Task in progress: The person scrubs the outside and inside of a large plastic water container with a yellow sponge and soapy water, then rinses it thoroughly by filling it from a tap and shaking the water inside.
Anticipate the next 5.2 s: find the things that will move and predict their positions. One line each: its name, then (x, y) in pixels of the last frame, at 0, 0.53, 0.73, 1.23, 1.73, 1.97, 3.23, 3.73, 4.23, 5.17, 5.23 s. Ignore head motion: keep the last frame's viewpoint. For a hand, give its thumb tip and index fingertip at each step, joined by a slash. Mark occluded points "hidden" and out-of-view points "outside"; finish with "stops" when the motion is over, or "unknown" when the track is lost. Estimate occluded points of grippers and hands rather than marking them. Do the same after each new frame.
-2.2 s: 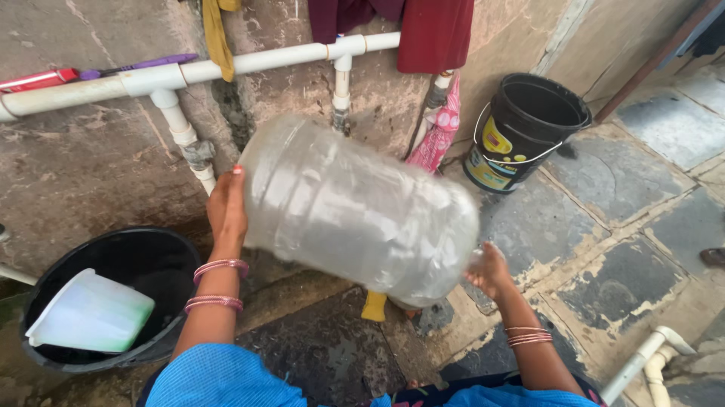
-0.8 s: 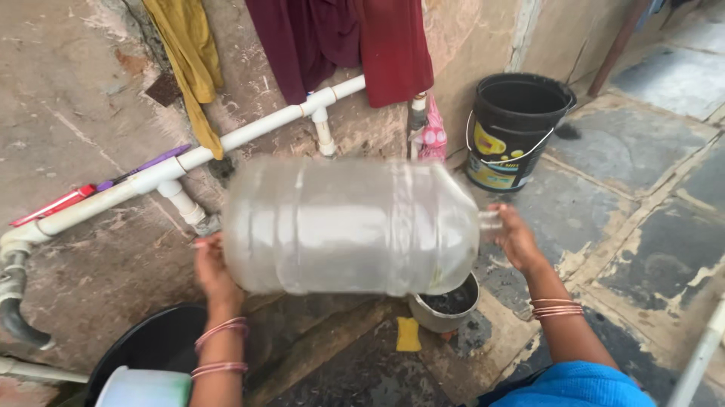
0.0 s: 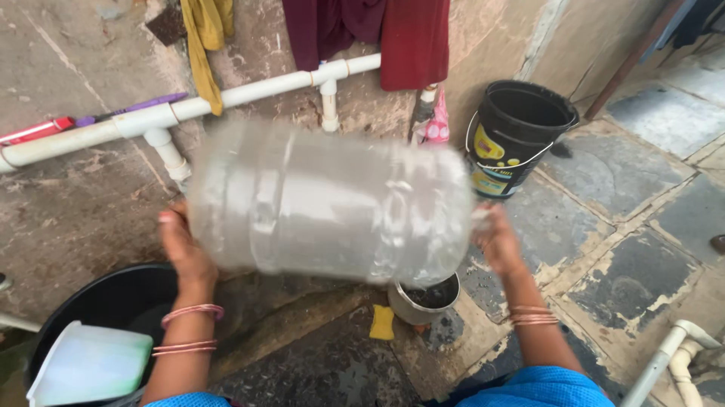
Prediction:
large clear plastic water container: (332, 203) (339, 274) (333, 273) (360, 163) (388, 101) (370, 108) (364, 104) (379, 108) (362, 104) (311, 130) (311, 130)
left hand: (175, 214)/(203, 220) (227, 221)/(227, 242) (246, 222)/(224, 240) (350, 136)/(282, 21) (310, 181)/(260, 116) (362, 219)/(321, 196) (368, 215)/(354, 206) (381, 215)/(364, 203) (382, 211)/(367, 205) (361, 207)/(348, 202) (361, 207)/(348, 202)
right hand: (492, 210)/(477, 220) (465, 245)/(451, 261) (461, 249)/(452, 265) (396, 243)/(379, 236) (376, 202)/(364, 192) (372, 210)/(360, 199) (363, 223)/(352, 213) (369, 221)/(356, 213) (377, 225)/(365, 218) (362, 239)/(352, 234) (362, 240)/(351, 235)

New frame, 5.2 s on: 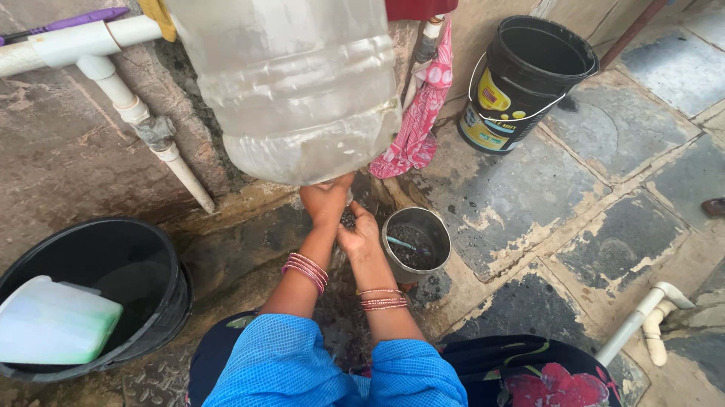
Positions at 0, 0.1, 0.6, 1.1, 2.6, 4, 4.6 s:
large clear plastic water container: (294, 74) (294, 73) (307, 61) outside outside (355, 20) (414, 3)
left hand: (351, 169)/(337, 163) (352, 169)/(337, 163) (354, 183)/(340, 174) (388, 171)/(363, 152) (444, 150)/(410, 114) (392, 190)/(374, 168) (397, 180)/(381, 160)
right hand: (352, 202)/(342, 196) (352, 203)/(340, 197) (419, 210)/(416, 214) (378, 183)/(355, 171) (443, 164)/(429, 149) (389, 185)/(376, 173) (390, 172)/(377, 161)

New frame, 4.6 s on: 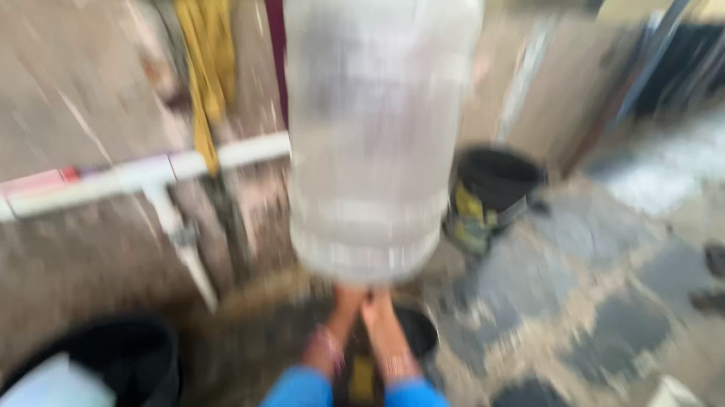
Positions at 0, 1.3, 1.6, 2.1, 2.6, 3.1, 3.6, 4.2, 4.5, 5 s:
large clear plastic water container: (376, 136) (350, 173) (308, 181) (304, 195) (263, 279) (268, 303) (268, 294) (259, 294) (258, 293) (265, 306)
white plastic mug with green base: (57, 386) (57, 386) (57, 386) (57, 386) (57, 386) (57, 386) (57, 386) (59, 390) (85, 349) (83, 275)
left hand: (376, 265)/(362, 250) (373, 266)/(360, 257) (356, 275)/(347, 261) (411, 294)/(400, 278) (314, 252)/(332, 242) (280, 257)/(328, 252) (143, 340)/(85, 338) (118, 392)/(95, 370) (127, 358)/(109, 357) (154, 294)/(136, 281)
right hand: (371, 260)/(360, 251) (360, 290)/(350, 285) (417, 272)/(403, 268) (426, 243)/(409, 238) (315, 297)/(316, 251) (288, 265)/(286, 237) (261, 253)/(268, 223) (257, 254)/(259, 224) (253, 254)/(260, 220) (246, 259)/(260, 226)

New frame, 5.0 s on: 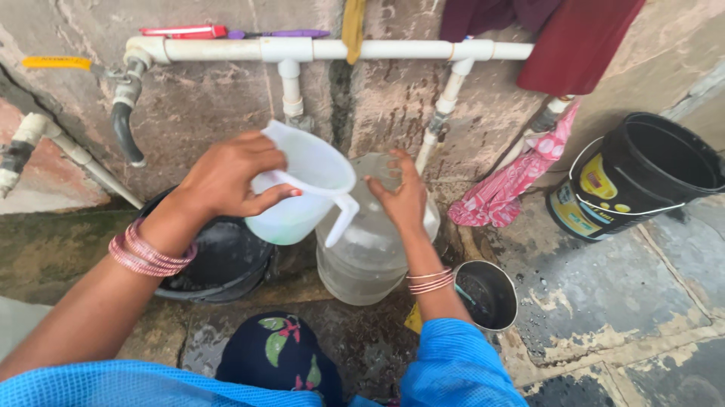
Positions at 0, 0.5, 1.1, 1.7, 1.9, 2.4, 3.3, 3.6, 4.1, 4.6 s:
large clear plastic water container: (372, 235) (375, 244) (375, 243) (374, 243) (375, 243) (374, 240) (383, 213) (467, 135) (439, 177) (472, 200)
white plastic mug with green base: (297, 187) (358, 180) (363, 166) (368, 168) (370, 168) (369, 166) (169, 225) stops
left hand: (293, 194)/(278, 173) (356, 185)/(342, 163) (364, 170)/(352, 146) (374, 170)/(359, 139) (381, 170)/(365, 138) (380, 164)/(363, 134) (240, 190)/(222, 197) (328, 200)/(339, 201) (319, 251)/(339, 231) (327, 223)/(344, 211)
right hand: (367, 180)/(393, 151) (366, 194)/(402, 161) (366, 193)/(402, 169) (365, 194)/(406, 170) (365, 194)/(406, 170) (365, 194)/(406, 172) (399, 154)/(434, 124) (552, 31)/outside (546, 90)/(598, 42) (685, 128)/(713, 113)

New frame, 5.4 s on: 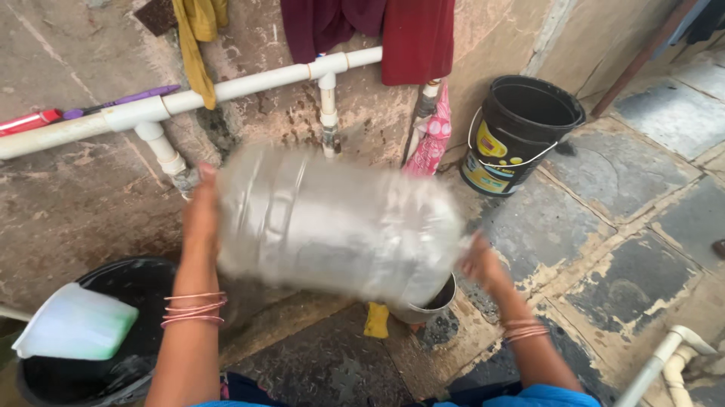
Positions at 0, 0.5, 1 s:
large clear plastic water container: (340, 228) (371, 238) (358, 162)
left hand: (212, 176)/(213, 195) (276, 200)/(255, 201) (200, 179)/(199, 173)
right hand: (483, 239)/(459, 250) (507, 238)/(486, 246) (518, 212)/(504, 217)

